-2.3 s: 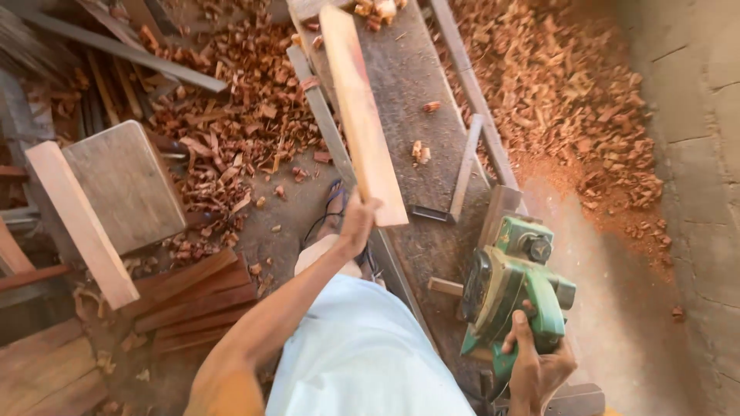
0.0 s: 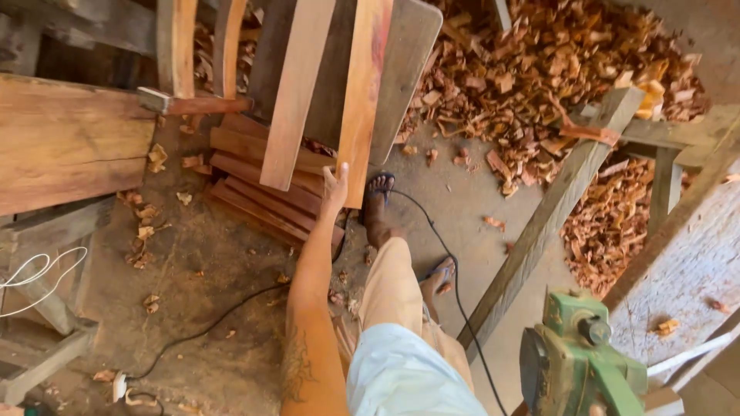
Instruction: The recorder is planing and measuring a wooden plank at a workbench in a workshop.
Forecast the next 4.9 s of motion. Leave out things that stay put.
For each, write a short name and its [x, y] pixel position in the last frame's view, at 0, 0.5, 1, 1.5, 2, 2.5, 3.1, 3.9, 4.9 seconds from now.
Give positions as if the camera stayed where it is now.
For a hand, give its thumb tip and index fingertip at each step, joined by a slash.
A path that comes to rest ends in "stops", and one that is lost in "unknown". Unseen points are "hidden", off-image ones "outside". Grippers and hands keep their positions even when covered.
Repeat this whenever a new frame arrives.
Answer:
pale smooth wooden plank: [297, 87] [318, 79] [468, 191] [673, 356] [635, 357] [657, 385] [654, 343] outside outside
left hand: [347, 165]/[334, 167] [323, 164]/[289, 145] [391, 251]/[453, 264] [578, 350]/[605, 390] [601, 381]/[575, 368] [592, 384]/[589, 408] [566, 382]/[550, 339] outside outside

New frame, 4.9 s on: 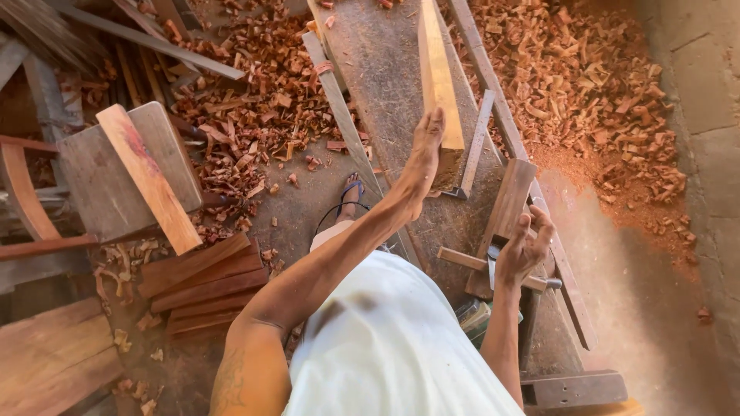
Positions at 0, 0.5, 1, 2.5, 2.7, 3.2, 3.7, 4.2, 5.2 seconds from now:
pale smooth wooden plank: [439, 87] [411, 122] [393, 172] [390, 161] [389, 179] [388, 177] [394, 165] [384, 164] [400, 152]
metal try square with black handle: [472, 156] [472, 156] [472, 156] [472, 156] [472, 156] [472, 156] [472, 156] [472, 156] [469, 178]
left hand: [438, 119]/[427, 114] [413, 198]/[385, 182] [350, 186]/[381, 201] [388, 208]/[360, 187] [344, 193]/[352, 196] [361, 201]/[362, 200] [380, 212]/[365, 206] [360, 207]/[350, 190] [376, 157]/[403, 173]
right hand: [526, 217]/[533, 210] [455, 185]/[481, 184] [466, 190]/[482, 191] [471, 192]/[486, 193] [474, 190]/[489, 192] [472, 187]/[487, 188] [472, 187]/[486, 188] [471, 187]/[486, 190] [499, 185]/[498, 192]

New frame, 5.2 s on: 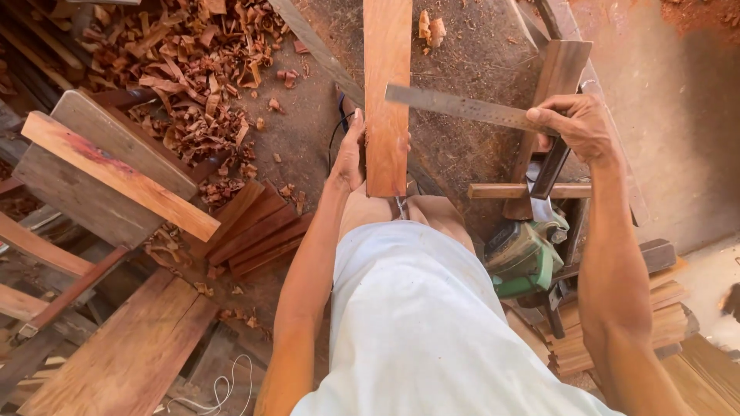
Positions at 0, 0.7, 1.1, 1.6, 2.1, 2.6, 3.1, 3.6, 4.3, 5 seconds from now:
pale smooth wooden plank: [387, 87] [382, 80] [381, 62] [385, 30] outside outside [355, 18] outside outside outside
metal try square with black handle: [491, 113] [462, 100] [457, 96] [572, 120] [566, 143] [561, 137] [528, 81] [518, 51] [505, 23] [505, 67]
left hand: [355, 107]/[397, 114] [355, 95]/[393, 114] [355, 88]/[391, 104] [374, 106]/[424, 115] outside [447, 86]/[433, 58] [339, 133]/[318, 107] [351, 49]/[316, 2] outside [359, 108]/[370, 105]
right hand: [535, 109]/[534, 117] [490, 100]/[492, 106] [491, 98]/[492, 103] [567, 151]/[555, 152] [570, 162]/[560, 163] [557, 155]/[547, 153] [520, 121]/[514, 114] [499, 103]/[523, 79] [506, 82]/[526, 52] [498, 140]/[517, 114]

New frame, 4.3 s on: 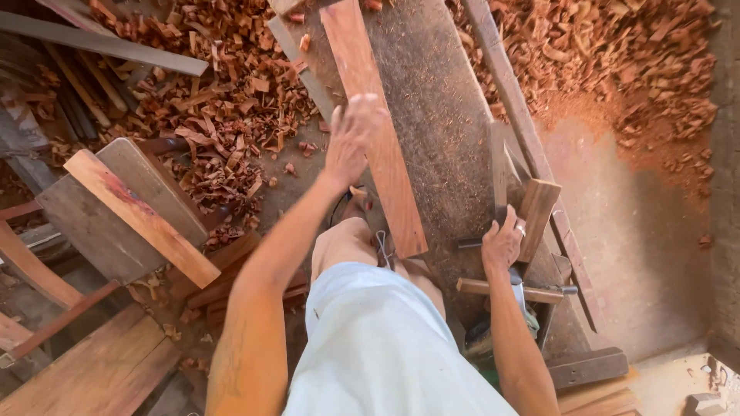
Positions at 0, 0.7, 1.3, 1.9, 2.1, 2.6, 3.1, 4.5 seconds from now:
pale smooth wooden plank: [376, 129] [364, 118] [356, 119] [357, 103] [367, 118] [357, 114] [369, 110] [378, 166]
green electric planer: [482, 341] [482, 341] [482, 341] [500, 347] [499, 349] [488, 346] [491, 344] [468, 322]
left hand: [368, 143]/[392, 121] [377, 235]/[383, 229] [390, 266]/[377, 238] [392, 245]/[368, 227] [396, 248]/[384, 229] [390, 318]/[348, 268] [391, 315]/[360, 272] [390, 294]/[394, 289]
right hand: [493, 224]/[510, 207] [486, 277]/[503, 261] [532, 366]/[549, 366] [491, 361]/[491, 359] [496, 364]/[492, 360] [482, 362]/[479, 360] [481, 356]/[479, 351] [460, 356]/[470, 346]

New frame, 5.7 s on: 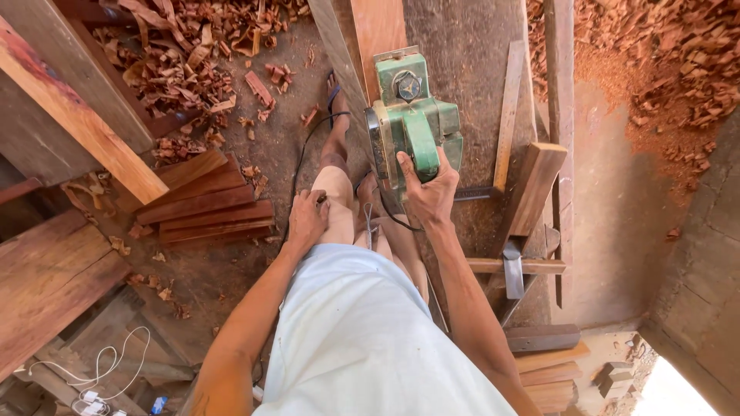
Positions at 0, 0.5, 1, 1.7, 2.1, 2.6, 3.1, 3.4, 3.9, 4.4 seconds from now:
green electric planer: [413, 121] [407, 33] outside [409, 98] [400, 198] [402, 150] [394, 59] outside outside [410, 94]
left hand: [326, 203]/[323, 192] [323, 193]/[319, 182] [319, 194]/[316, 183] [317, 207]/[313, 199] [314, 206]/[312, 201] [313, 202]/[311, 198] [314, 198]/[310, 192] [313, 192]/[309, 186] [305, 180]/[300, 175] [311, 176]/[308, 172]
right hand: [401, 154]/[413, 162] [395, 57]/[407, 65] outside [393, 124]/[408, 117] [388, 233]/[400, 233] [388, 184]/[399, 190] [380, 86]/[396, 91] [361, 5]/[380, 14] outside [394, 126]/[408, 129]

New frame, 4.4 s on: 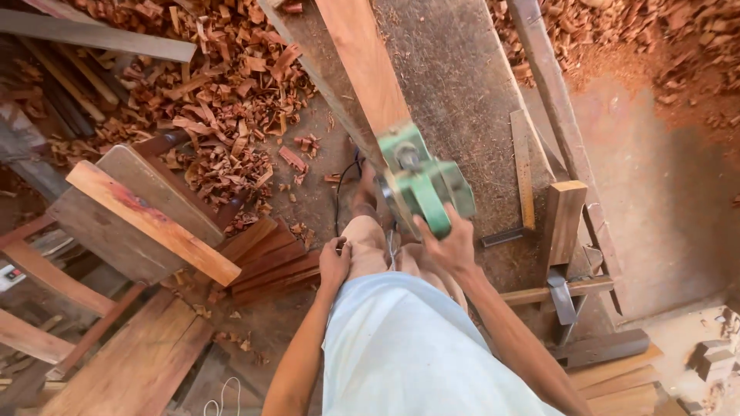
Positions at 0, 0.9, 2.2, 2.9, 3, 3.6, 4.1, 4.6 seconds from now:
pale smooth wooden plank: [370, 81] [370, 81] [381, 79] [389, 31] [400, 14] [403, 78] [388, 100] [388, 100]
green electric planer: [423, 187] outside outside [604, 412] [599, 402] [577, 374] [445, 278] [412, 204]
left hand: [347, 245]/[343, 241] [342, 222]/[338, 217] [450, 379]/[440, 335] [469, 369]/[464, 316] [475, 343]/[463, 294] [455, 289]/[418, 257] [379, 250]/[361, 236] [361, 264]/[347, 255]
right hand: [416, 219]/[429, 217] [325, 1]/outside outside outside/[617, 415] outside/[614, 407] [561, 393]/[578, 377] [441, 299]/[450, 291] [406, 233]/[417, 230]

